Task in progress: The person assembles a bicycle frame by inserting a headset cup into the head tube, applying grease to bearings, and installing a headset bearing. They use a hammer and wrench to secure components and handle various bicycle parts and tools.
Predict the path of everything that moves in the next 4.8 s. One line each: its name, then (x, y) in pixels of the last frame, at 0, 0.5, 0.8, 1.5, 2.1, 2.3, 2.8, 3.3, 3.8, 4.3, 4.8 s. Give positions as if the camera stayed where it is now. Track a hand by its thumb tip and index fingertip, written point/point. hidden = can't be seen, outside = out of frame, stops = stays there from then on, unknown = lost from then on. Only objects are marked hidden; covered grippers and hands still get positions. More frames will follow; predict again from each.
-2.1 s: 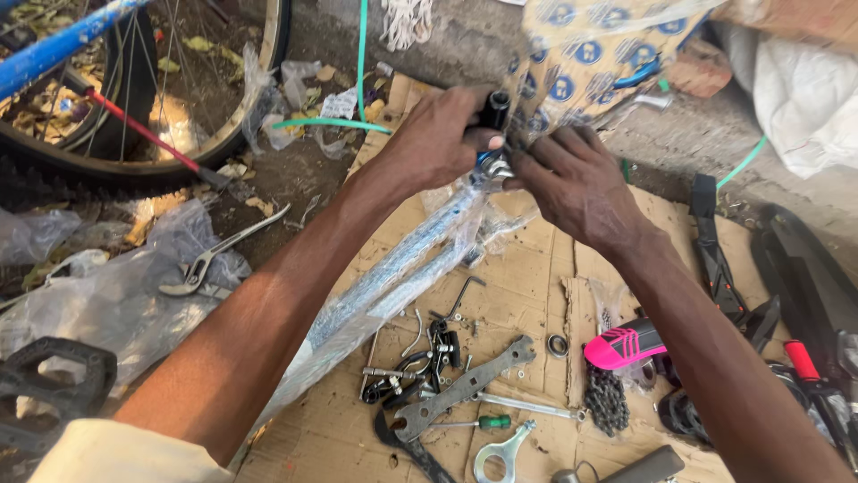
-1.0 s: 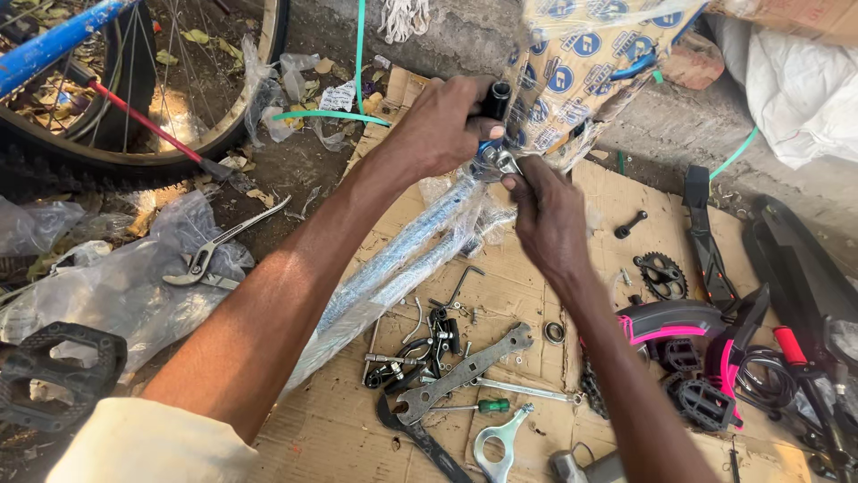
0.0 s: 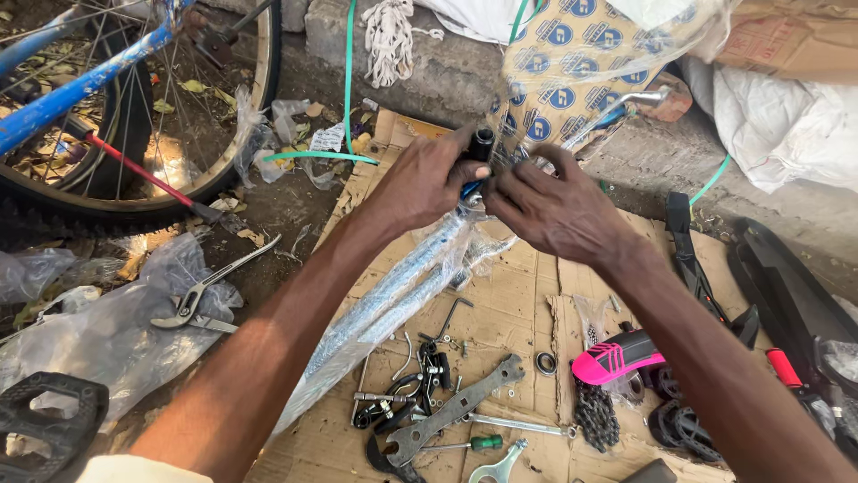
plastic-wrapped blue bicycle frame: (442, 239) (445, 243) (436, 239) (444, 246) (444, 252) (421, 278) (437, 248) (431, 249) (436, 248) (439, 247) (447, 250)
silver offset ring spanner: (570, 145) (570, 159) (508, 210) (494, 244) (476, 243) (423, 268) (512, 225) (464, 238) (477, 256) (551, 175) (547, 201)
left hand: (484, 167)/(477, 149) (484, 165)/(479, 136) (479, 160)/(469, 134) (495, 163)/(474, 159) (483, 178)/(479, 159) (494, 178)/(482, 160) (484, 170)/(465, 148) (480, 169)/(462, 148) (479, 169)/(466, 147) (473, 164)/(467, 146) (494, 171)/(477, 155)
right hand: (507, 205)/(501, 190) (498, 201)/(499, 198) (477, 203)/(481, 198) (489, 224)/(483, 224) (491, 211)/(486, 197) (493, 214)/(480, 222) (488, 221)/(491, 205) (472, 205)/(467, 199) (480, 238)/(459, 250) (504, 206)/(493, 200) (504, 216)/(505, 202)

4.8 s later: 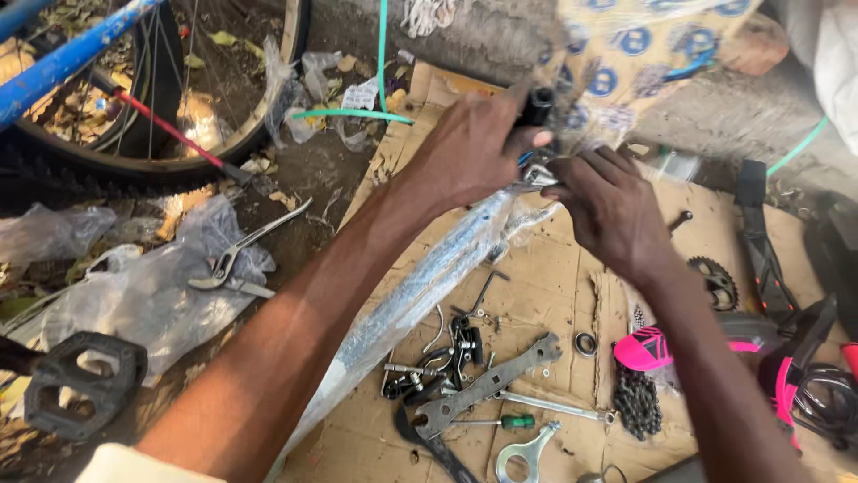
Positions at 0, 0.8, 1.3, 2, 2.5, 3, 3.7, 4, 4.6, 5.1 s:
plastic-wrapped blue bicycle frame: (485, 221) (449, 265) (477, 221) (464, 230) (476, 219) (472, 222) (474, 212) (475, 219) (480, 216) (444, 253)
silver offset ring spanner: (603, 170) (456, 247) (559, 183) (458, 253) (560, 179) (500, 230) (541, 219) (566, 196) (586, 157) (477, 232)
left hand: (543, 134)/(524, 115) (545, 144)/(533, 113) (537, 140)/(529, 130) (547, 130)/(528, 94) (510, 114)/(503, 144) (399, 305)/(395, 293) (388, 353)/(371, 314) (373, 335)/(366, 334) (362, 325)/(368, 338) (361, 310)/(358, 333)
right hand: (551, 186)/(554, 170) (548, 182)/(529, 198) (540, 192)/(541, 171) (539, 201)/(509, 204) (531, 185)/(537, 177) (532, 178)/(512, 191) (544, 191)/(519, 202) (532, 188)/(536, 184) (542, 186)/(541, 169) (531, 179)/(505, 199)

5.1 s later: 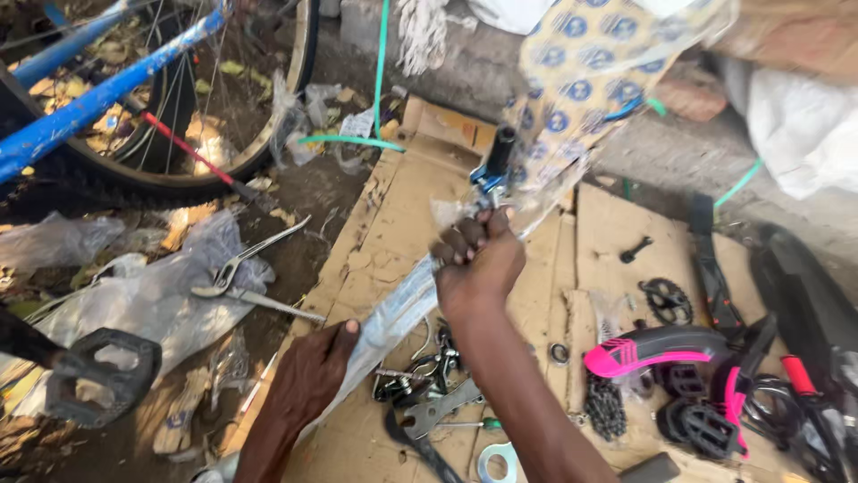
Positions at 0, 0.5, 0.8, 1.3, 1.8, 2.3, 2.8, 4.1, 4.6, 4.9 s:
plastic-wrapped blue bicycle frame: (432, 268) (465, 232) (463, 232) (472, 242) (465, 237) (442, 266) (460, 234) (463, 230) (464, 236) (461, 238)
silver offset ring spanner: (463, 248) (511, 243) (563, 190) (606, 133) (528, 208) (448, 231) (534, 209) (489, 269) (553, 183) (502, 220)
left hand: (355, 319)/(349, 342) (380, 358)/(352, 343) (363, 363)/(349, 343) (361, 373)/(351, 355) (357, 367)/(349, 345) (359, 362)/(348, 346) (357, 356)/(347, 334) (363, 355)/(350, 333) (360, 365)/(351, 338) (358, 368)/(345, 345)
right hand: (510, 203)/(488, 219) (510, 226)/(487, 231) (516, 212)/(511, 192) (551, 207)/(533, 197) (510, 199)/(508, 177) (500, 192)/(507, 208) (515, 208)/(512, 200) (517, 225)/(485, 223) (524, 205)/(520, 188) (509, 203)/(505, 179)

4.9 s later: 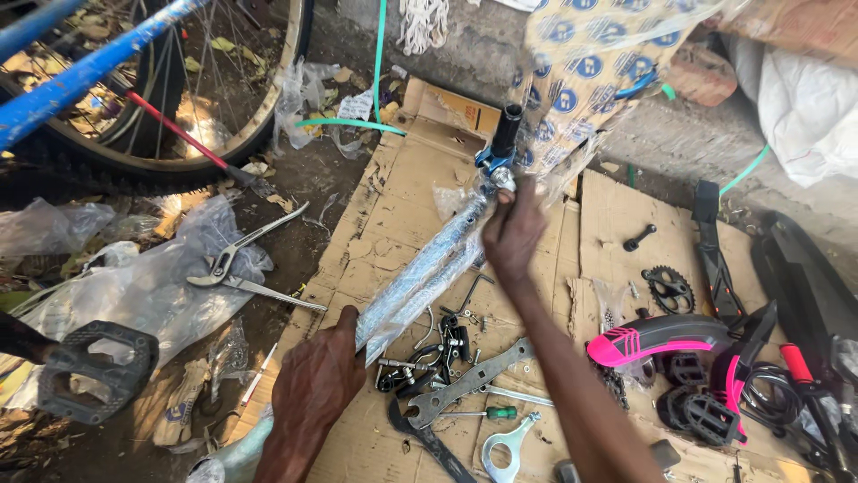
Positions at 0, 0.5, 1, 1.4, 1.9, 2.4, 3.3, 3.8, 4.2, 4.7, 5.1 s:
plastic-wrapped blue bicycle frame: (464, 225) (443, 257) (467, 225) (460, 220) (479, 233) (459, 228) (459, 223) (464, 214) (463, 222) (453, 221) (439, 234)
silver offset ring spanner: (507, 208) (452, 247) (568, 173) (560, 161) (576, 169) (481, 226) (539, 200) (550, 162) (523, 190) (491, 211) (474, 208)
left hand: (360, 358)/(346, 335) (364, 356)/(354, 326) (358, 358)/(352, 311) (352, 360)/(344, 317) (365, 381)/(352, 336) (361, 357)/(350, 333) (356, 352)/(348, 321) (358, 348)/(349, 316) (358, 347)/(350, 314) (340, 313)/(335, 288) (339, 306)/(334, 290)
right hand: (515, 190)/(511, 165) (523, 195)/(503, 203) (524, 197)/(523, 177) (522, 184)/(518, 173) (539, 180)/(544, 186) (505, 193)/(485, 210) (512, 196)/(514, 178) (525, 180)/(521, 160) (511, 174)/(517, 174) (501, 176)/(512, 163) (517, 174)/(487, 189)

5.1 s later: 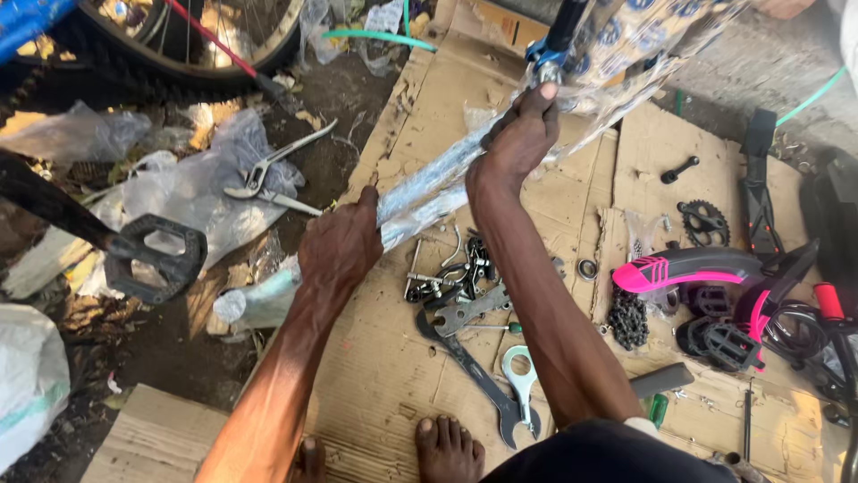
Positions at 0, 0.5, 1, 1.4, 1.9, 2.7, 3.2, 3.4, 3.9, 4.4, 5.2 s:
plastic-wrapped blue bicycle frame: (469, 154) (467, 157) (495, 134) (496, 134) (505, 132) (456, 165) (460, 166) (494, 126) (496, 125) (528, 105) (502, 117)
silver offset ring spanner: (509, 123) (471, 140) (571, 114) (624, 72) (626, 68) (471, 149) (467, 126) (462, 191) (489, 322) stops
left hand: (368, 224)/(363, 208) (372, 235)/(369, 207) (361, 239)/(367, 203) (359, 241)/(363, 211) (374, 241)/(365, 212) (366, 228)/(357, 218) (370, 232)/(362, 209) (357, 230)/(358, 211) (369, 230)/(363, 205) (416, 193)/(404, 180) (388, 204)/(377, 167)
right hand: (557, 87)/(523, 106) (548, 93)/(530, 98) (560, 102)/(542, 116) (567, 92)/(564, 89) (556, 92)/(580, 92) (546, 84)/(520, 112) (557, 68)/(539, 87) (536, 139)/(507, 161) (528, 226)/(541, 195) (468, 270)/(475, 257) (495, 158)/(511, 128)

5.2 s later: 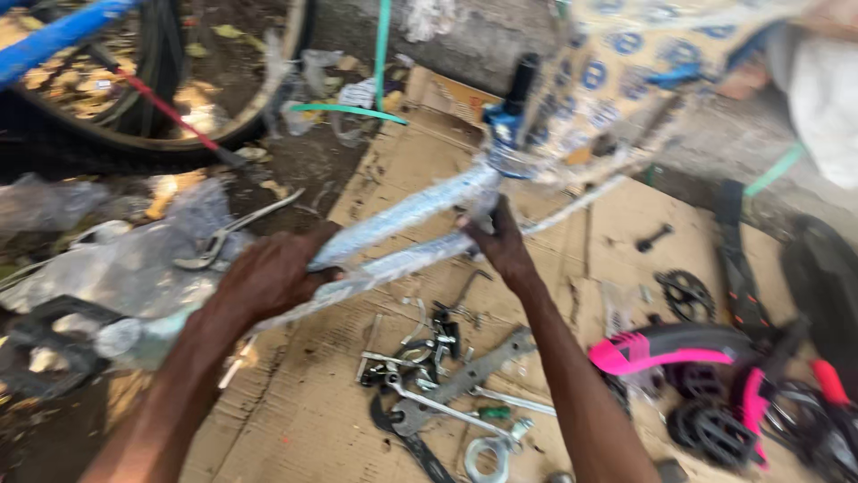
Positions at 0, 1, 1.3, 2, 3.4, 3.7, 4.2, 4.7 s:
plastic-wrapped blue bicycle frame: (469, 188) (440, 248) (431, 254) (414, 226) (423, 240) (423, 239) stops
small thin cutting blade: hidden hidden (483, 272) (482, 275) (465, 307) (458, 306) (464, 312) (503, 304)
left hand: (347, 276)/(338, 237) (318, 206)/(317, 171) (343, 209)/(337, 181) (398, 284)/(410, 243) (444, 320)/(432, 303) (443, 321)/(438, 309) (396, 281)/(415, 247) (405, 301)/(417, 247)
right hand: (467, 226)/(484, 196) (462, 250)/(471, 239) (492, 277)/(489, 266) (484, 283)/(481, 266) (447, 309)/(477, 293) (458, 307)/(476, 296) (462, 317)/(467, 317) (482, 295)/(500, 291)

